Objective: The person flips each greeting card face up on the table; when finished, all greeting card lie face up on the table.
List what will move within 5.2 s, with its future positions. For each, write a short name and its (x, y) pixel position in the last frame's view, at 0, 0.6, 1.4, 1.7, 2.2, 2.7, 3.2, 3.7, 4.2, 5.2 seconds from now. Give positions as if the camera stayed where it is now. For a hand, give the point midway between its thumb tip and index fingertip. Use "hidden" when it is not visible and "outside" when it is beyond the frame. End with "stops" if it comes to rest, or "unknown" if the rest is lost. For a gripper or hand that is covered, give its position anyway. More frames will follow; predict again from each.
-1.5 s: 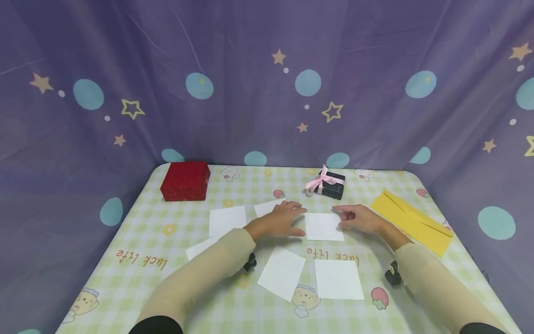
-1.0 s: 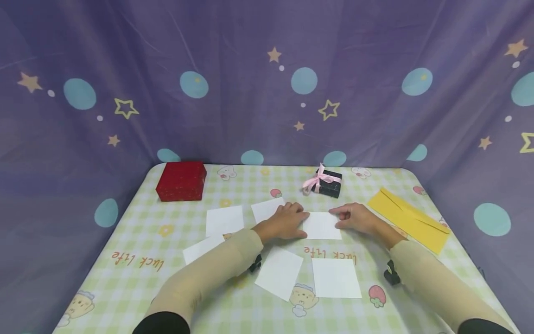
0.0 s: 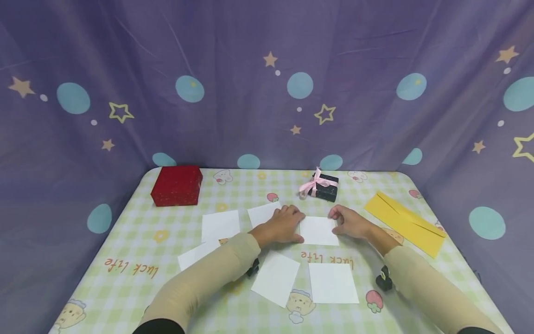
white greeting card with pink carnations: (319, 231) (319, 229) (326, 209) (329, 214) (330, 217) (329, 220) stops
left hand: (299, 227) (299, 225) (305, 215) (310, 220) (312, 224) (310, 229) (310, 230) (307, 230) (307, 230) (309, 274)
right hand: (325, 224) (325, 224) (334, 207) (333, 210) (334, 211) (332, 215) (332, 216) (332, 217) (335, 214) (339, 266)

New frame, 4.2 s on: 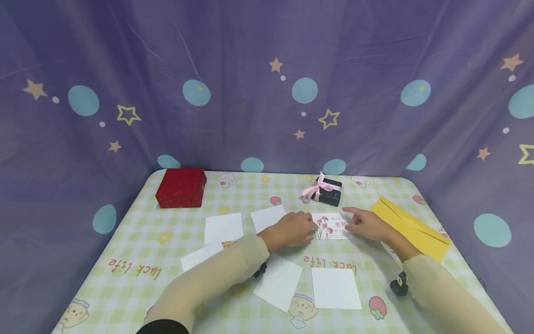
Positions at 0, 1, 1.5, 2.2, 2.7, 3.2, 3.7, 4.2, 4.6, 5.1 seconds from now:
white greeting card with red blossom branches: (336, 288) (336, 288) (336, 288) (336, 289) (336, 288) (336, 288) (338, 288) (338, 278) (343, 253) (340, 258)
left hand: (310, 233) (312, 278) (312, 283) (313, 284) (315, 285) (315, 283) (315, 283) (318, 270) (320, 258) (321, 265)
right hand: (338, 218) (342, 270) (342, 277) (342, 277) (342, 278) (339, 278) (341, 278) (345, 269) (355, 253) (348, 250)

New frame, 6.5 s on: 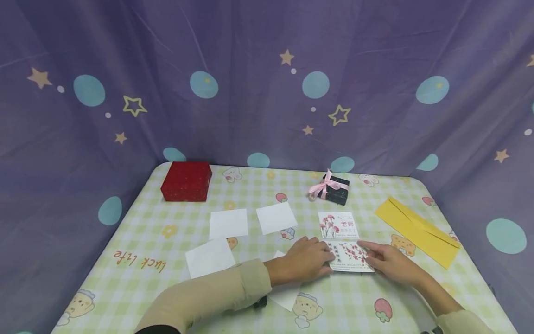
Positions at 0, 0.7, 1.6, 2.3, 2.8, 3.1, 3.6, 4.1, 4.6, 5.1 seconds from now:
white greeting card with red calligraphy 桃李满天下: (277, 218) (277, 218) (277, 218) (277, 218) (276, 219) (276, 219) (275, 219) (276, 219) (276, 216) (278, 206)
left hand: (328, 266) (328, 270) (311, 251) (259, 214) (256, 220) (256, 220) (255, 220) (256, 218) (257, 215) (257, 204)
right hand: (354, 252) (354, 253) (354, 229) (309, 207) (282, 208) (281, 209) (282, 210) (282, 209) (283, 208) (288, 204)

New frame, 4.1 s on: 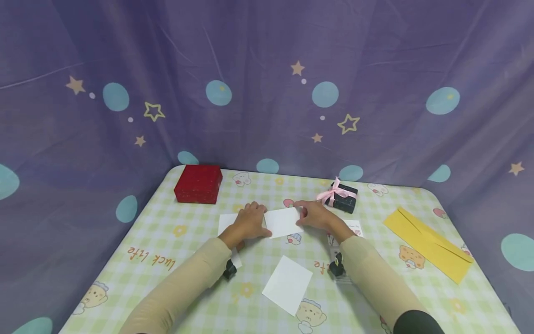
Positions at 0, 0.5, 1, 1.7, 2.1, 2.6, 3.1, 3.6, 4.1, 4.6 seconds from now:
white greeting card with red calligraphy 桃李满天下: (283, 223) (283, 220) (285, 210) (294, 213) (298, 221) (301, 228) stops
left hand: (263, 222) (264, 218) (265, 207) (273, 219) (277, 230) (279, 241) (280, 239) (279, 242) (277, 243) (274, 250)
right hand: (289, 214) (290, 213) (295, 209) (302, 210) (307, 217) (308, 226) (308, 228) (307, 229) (308, 228) (299, 242)

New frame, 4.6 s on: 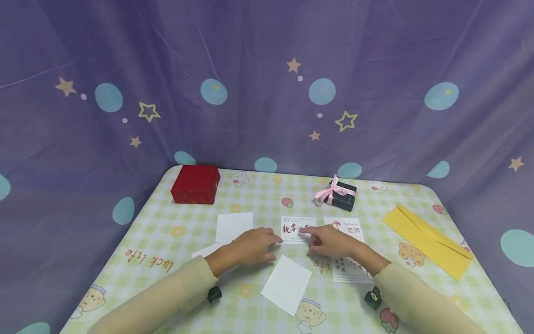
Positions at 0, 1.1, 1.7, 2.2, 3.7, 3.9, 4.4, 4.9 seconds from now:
white greeting card with red calligraphy 老师您辛苦了: (287, 284) (287, 284) (287, 284) (289, 275) (295, 249) (298, 254) (303, 262) (302, 264)
left hand: (273, 250) (264, 283) (264, 282) (266, 272) (272, 251) (276, 258) (282, 268) (282, 271)
right hand: (298, 241) (282, 265) (282, 264) (285, 253) (300, 238) (303, 244) (307, 253) (306, 254)

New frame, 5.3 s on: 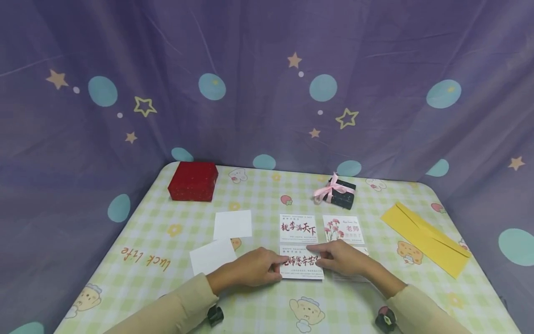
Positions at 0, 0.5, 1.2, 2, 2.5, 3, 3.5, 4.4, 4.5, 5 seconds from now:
left hand: (280, 269) (280, 268) (275, 264) (222, 222) (210, 226) (210, 225) (210, 225) stops
right hand: (305, 256) (305, 256) (302, 248) (264, 224) (242, 219) stops

